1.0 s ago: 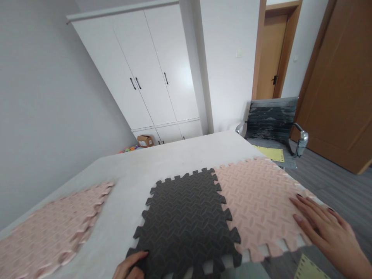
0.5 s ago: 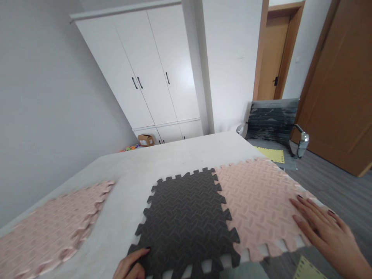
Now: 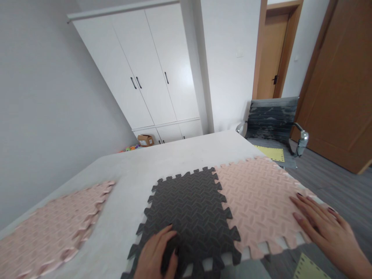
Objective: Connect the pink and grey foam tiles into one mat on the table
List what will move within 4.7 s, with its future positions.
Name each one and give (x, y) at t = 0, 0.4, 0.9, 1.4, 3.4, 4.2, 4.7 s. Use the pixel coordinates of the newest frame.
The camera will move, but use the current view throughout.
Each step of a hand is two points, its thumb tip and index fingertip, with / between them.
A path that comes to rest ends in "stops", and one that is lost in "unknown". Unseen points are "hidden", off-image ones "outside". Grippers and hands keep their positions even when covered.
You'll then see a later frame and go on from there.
pink foam tile: (54, 226) (54, 226) (54, 226) (54, 226) hidden hidden (114, 165)
left hand: (173, 252)/(175, 234) (226, 235)/(231, 214) (230, 233)/(231, 215) (234, 232)/(229, 214) unknown
right hand: (299, 220)/(294, 200) (298, 219)/(292, 199) (263, 193)/(254, 176) (215, 181)/(210, 174) (214, 193)/(213, 176) (225, 185)/(220, 171) (257, 154)/(252, 150)

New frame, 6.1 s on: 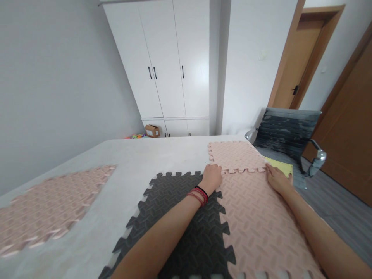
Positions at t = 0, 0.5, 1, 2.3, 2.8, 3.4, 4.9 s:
left hand: (224, 175)/(220, 171) (226, 179)/(223, 173) (229, 180)/(226, 175) (237, 181)/(234, 174) (238, 181)/(235, 175) (239, 182)/(236, 176) (241, 185)/(237, 178)
right hand: (268, 169)/(266, 164) (269, 169)/(268, 164) (264, 172)/(260, 167) (262, 172)/(259, 165) (257, 174)/(259, 173) (268, 174)/(267, 174) (254, 176)/(251, 169)

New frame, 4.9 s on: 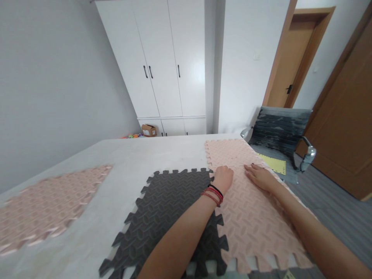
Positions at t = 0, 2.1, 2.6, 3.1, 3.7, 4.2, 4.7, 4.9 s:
pink foam tile: (51, 201) hidden (185, 154) (185, 157) (185, 155) (183, 155) stops

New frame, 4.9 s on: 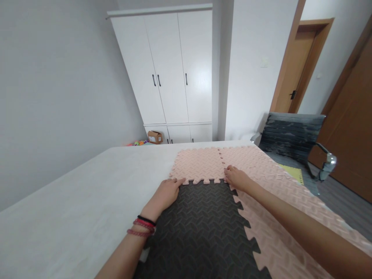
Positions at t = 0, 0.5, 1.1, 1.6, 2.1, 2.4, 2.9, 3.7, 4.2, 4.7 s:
right hand: (226, 179)/(226, 176) (226, 178)/(225, 174) (201, 187)/(199, 185) (220, 181)/(214, 176) (230, 174)/(222, 170) (223, 165)/(219, 159) (222, 164)/(221, 159) (223, 157)/(222, 154) (219, 154)/(218, 151) unknown

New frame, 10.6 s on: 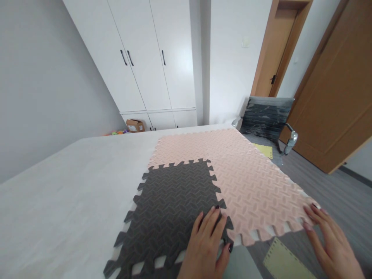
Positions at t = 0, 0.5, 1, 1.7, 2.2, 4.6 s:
left hand: (222, 244)/(227, 218) (227, 246)/(224, 214) (214, 242)/(224, 214) (216, 237)/(222, 214) (219, 239)/(222, 216) (224, 243)/(219, 218)

